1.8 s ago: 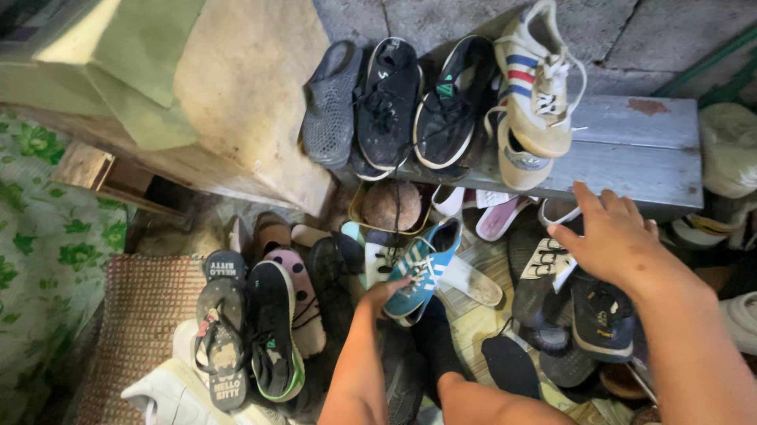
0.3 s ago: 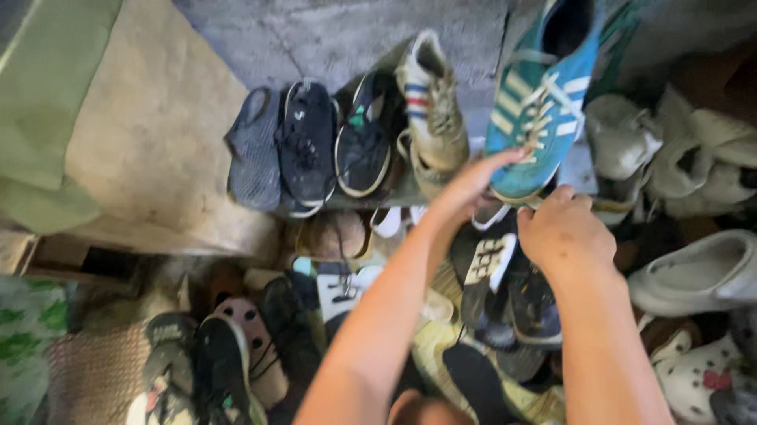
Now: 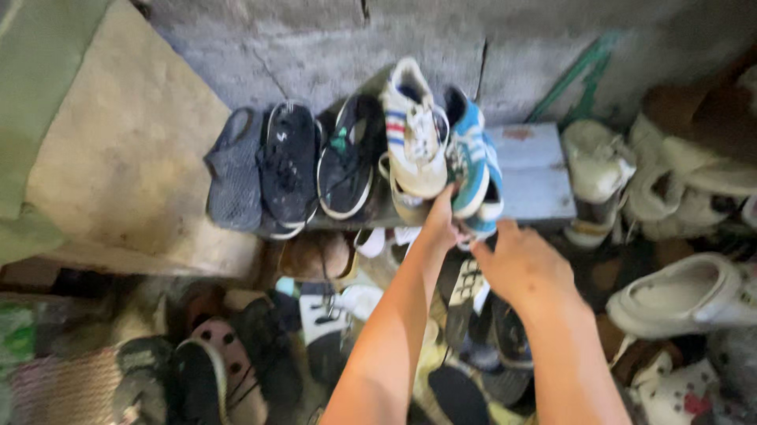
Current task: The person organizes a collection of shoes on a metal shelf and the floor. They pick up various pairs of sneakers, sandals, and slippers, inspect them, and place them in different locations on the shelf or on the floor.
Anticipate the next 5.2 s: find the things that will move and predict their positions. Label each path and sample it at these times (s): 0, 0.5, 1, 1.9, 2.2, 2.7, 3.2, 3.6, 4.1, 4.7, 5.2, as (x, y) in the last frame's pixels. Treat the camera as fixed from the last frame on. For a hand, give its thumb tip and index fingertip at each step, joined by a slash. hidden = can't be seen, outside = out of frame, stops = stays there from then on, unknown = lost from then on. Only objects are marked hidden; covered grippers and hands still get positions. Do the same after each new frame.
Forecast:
blue sneaker with white stripes and laces: (466, 151) (464, 155) (479, 169) (185, 136) (210, 125) (188, 125) (183, 126) (216, 137) (236, 125) (237, 141) (237, 141)
blue sneaker with white heel tab: (487, 195) (483, 202) (504, 202) (232, 170) (249, 164) (237, 155) (256, 133) (285, 152) stops
pair of black slides with yellow lettering: hidden hidden hidden hidden hidden hidden hidden hidden hidden outside (345, 423)
left hand: (458, 187)/(472, 197) (456, 190)/(470, 202) (482, 203)/(498, 210) (158, 165)/(196, 172) (192, 163)/(200, 164) (254, 180)/(169, 145) (222, 157)/(182, 156) (232, 173)/(221, 168) (233, 175)/(227, 165) (252, 244)/(224, 225) outside/(312, 416)
right hand: (475, 243)/(504, 228) (476, 242)/(498, 227) (475, 238)/(498, 216) (272, 222)/(275, 157) (262, 227)/(267, 168) (261, 227)/(269, 166) (257, 227)/(267, 165) (266, 232)/(270, 171) (275, 231)/(279, 167) (283, 241)/(281, 179) (264, 269)/(251, 209)

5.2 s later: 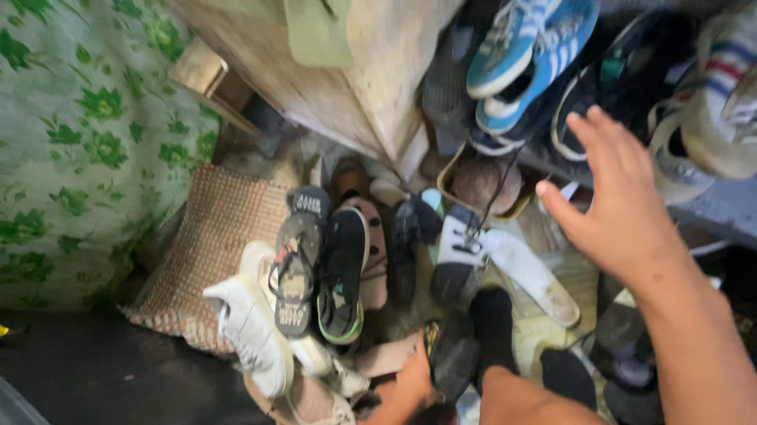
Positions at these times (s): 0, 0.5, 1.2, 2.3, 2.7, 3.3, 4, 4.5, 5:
pair of black slides with yellow lettering: (450, 354) (425, 149) (466, 29) stops
pair of black Hello Kitty flip-flops: (298, 262) (298, 262) (294, 232) (304, 245) (314, 228) (331, 203) (645, 84) (604, 92) (604, 92)
black sneaker with green heel: (343, 274) (343, 274) (343, 274) (343, 274) (343, 274) (343, 274) (343, 274) (344, 276) (388, 266)
left hand: (439, 397)/(417, 330) (440, 205)/(374, 123) (323, 239)/(303, 224) (308, 278)/(275, 278) (298, 239)/(293, 239) (322, 239)/(306, 225) (579, 106)/(555, 97) (358, 270)/(306, 266) (374, 257)/(364, 257)
right hand: (546, 190)/(577, 118) (556, 187)/(594, 107) (421, 254)/(411, 178) (443, 271)/(428, 204) (483, 273)/(473, 207) (493, 249)/(500, 179) (640, 200)/(699, 136) (483, 244)/(480, 182) (492, 225)/(500, 166)

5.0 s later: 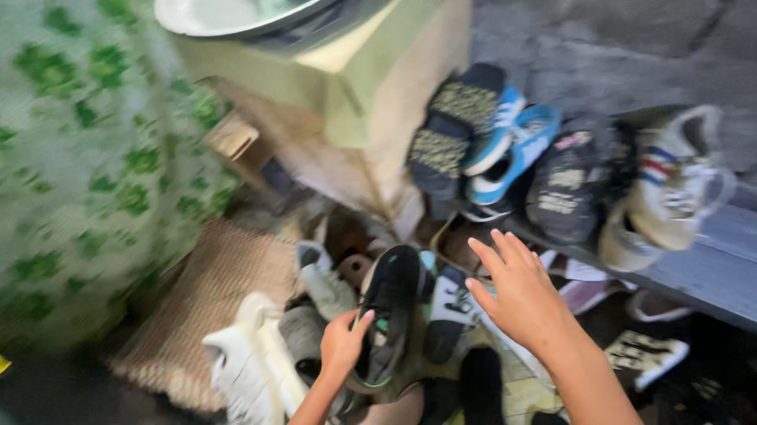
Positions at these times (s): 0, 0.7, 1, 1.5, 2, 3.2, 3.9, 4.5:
black sneaker with green heel: (386, 316) (588, 216) stops
white sneaker with black stripes: (323, 277) (323, 277) (327, 286) (374, 265) (488, 255) (599, 152) stops
pink polka-dot slipper: (355, 272) (355, 272) (355, 272) (355, 272) (355, 272) (374, 316) (708, 315) (718, 237)
left hand: (372, 313)/(361, 315) (413, 236)/(401, 233) (343, 297)/(309, 318) (365, 305)/(370, 310) (493, 308)/(496, 309) (382, 336)/(363, 341) (656, 336)/(646, 302) (608, 329)/(603, 320)
right hand: (471, 284)/(476, 237) (557, 233)/(568, 200) (484, 253)/(485, 215) (477, 247)/(483, 206) (567, 238)/(600, 192) (517, 255)/(535, 205) (687, 257)/(753, 214) (695, 274)/(735, 231)

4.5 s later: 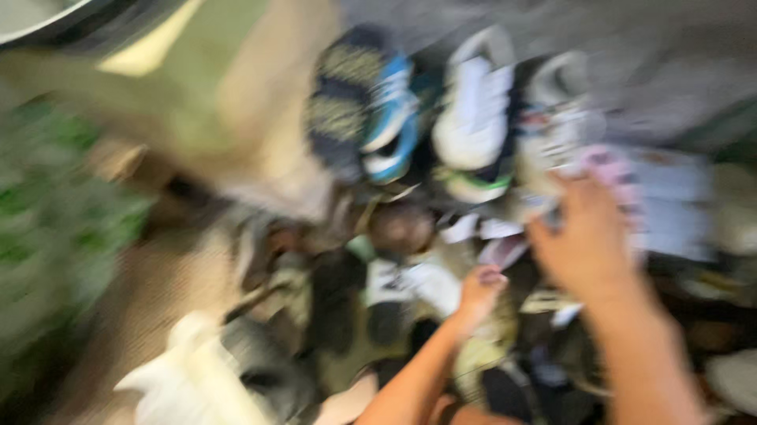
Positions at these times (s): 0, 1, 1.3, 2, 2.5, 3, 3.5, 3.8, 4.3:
black double-buckle sandal: (335, 301) (335, 301) (335, 301) (364, 297) (380, 309) (415, 327) (639, 187) (632, 183) (594, 182)
left hand: (509, 277)/(504, 270) (516, 262)/(511, 248) (340, 329)/(313, 332) (365, 329)/(356, 333) (384, 329)/(363, 322) (399, 335)/(395, 306) (616, 251)/(609, 241) (673, 238)/(663, 227) (668, 234)/(659, 225)
right hand: (533, 220)/(555, 175) (514, 261)/(532, 215) (480, 267)/(493, 224) (450, 276)/(456, 236) (455, 276)/(462, 234) (453, 256)/(469, 218) (555, 209)/(581, 173) (552, 206)/(582, 167) (590, 222)/(623, 191)

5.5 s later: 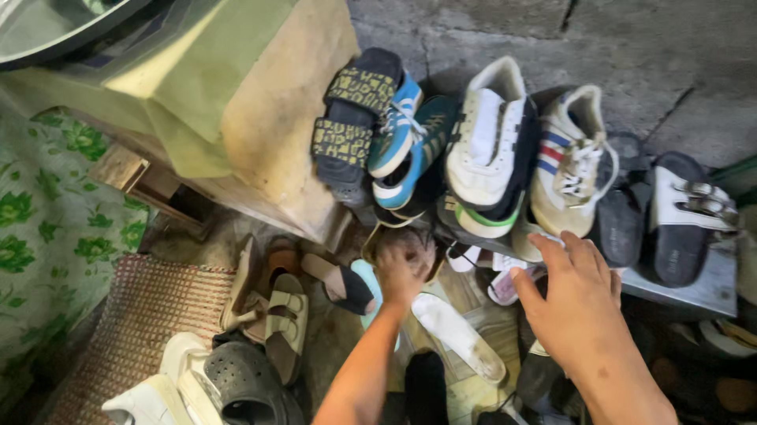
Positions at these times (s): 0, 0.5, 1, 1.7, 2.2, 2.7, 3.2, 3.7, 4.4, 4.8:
brown coconut: (405, 246) (418, 263) (418, 264) (406, 275) (407, 295) (406, 270) (417, 261) stops
cream two-strap sandal: (285, 326) (285, 326) (285, 326) (285, 326) (285, 326) (285, 326) (285, 326) (283, 316) (490, 316) (701, 355)
left hand: (431, 265)/(408, 240) (439, 292)/(410, 262) (415, 246)/(391, 241) (371, 275)/(379, 269) (381, 290)/(400, 283) (373, 278)/(378, 274) (357, 278)/(346, 268) (290, 325)/(289, 329) (484, 307)/(477, 293) (655, 364)/(652, 343)
right hand: (515, 273)/(535, 236) (475, 283)/(490, 243) (488, 296)/(498, 258) (476, 295)/(485, 254) (476, 293)/(483, 252) (470, 291)/(479, 251) (461, 292)/(471, 254) (381, 322)/(383, 278) (580, 239)/(611, 202) outside

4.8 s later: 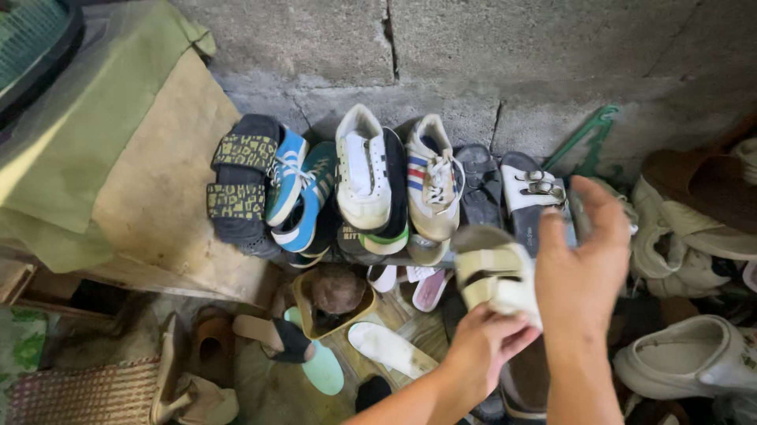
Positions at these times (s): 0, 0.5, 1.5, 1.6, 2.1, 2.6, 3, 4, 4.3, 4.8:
cream two-strap sandal: (499, 301) (540, 194) hidden hidden (538, 196) (538, 196) (538, 196) hidden hidden hidden
dark gray perforated clog: hidden hidden outside outside (293, 285) (501, 194) (480, 184) (456, 204) (447, 212) hidden
beige flat mule with black toe: outside outside outside outside outside outside outside outside (244, 384) (272, 415)
left hand: (515, 321)/(511, 305) (554, 223)/(528, 204) outside outside (367, 356)/(349, 325) (544, 214)/(539, 217) (517, 219)/(512, 205) outside (275, 420)/(267, 393) (314, 423)/(305, 373)
right hand: (550, 216)/(576, 188) (527, 245)/(553, 219) (281, 356)/(271, 312) (279, 358)/(268, 316) (332, 284)/(344, 236) (514, 249)/(543, 214) (502, 244)/(515, 211) (284, 362)/(279, 318) (305, 339)/(310, 292) (317, 356)/(328, 336)

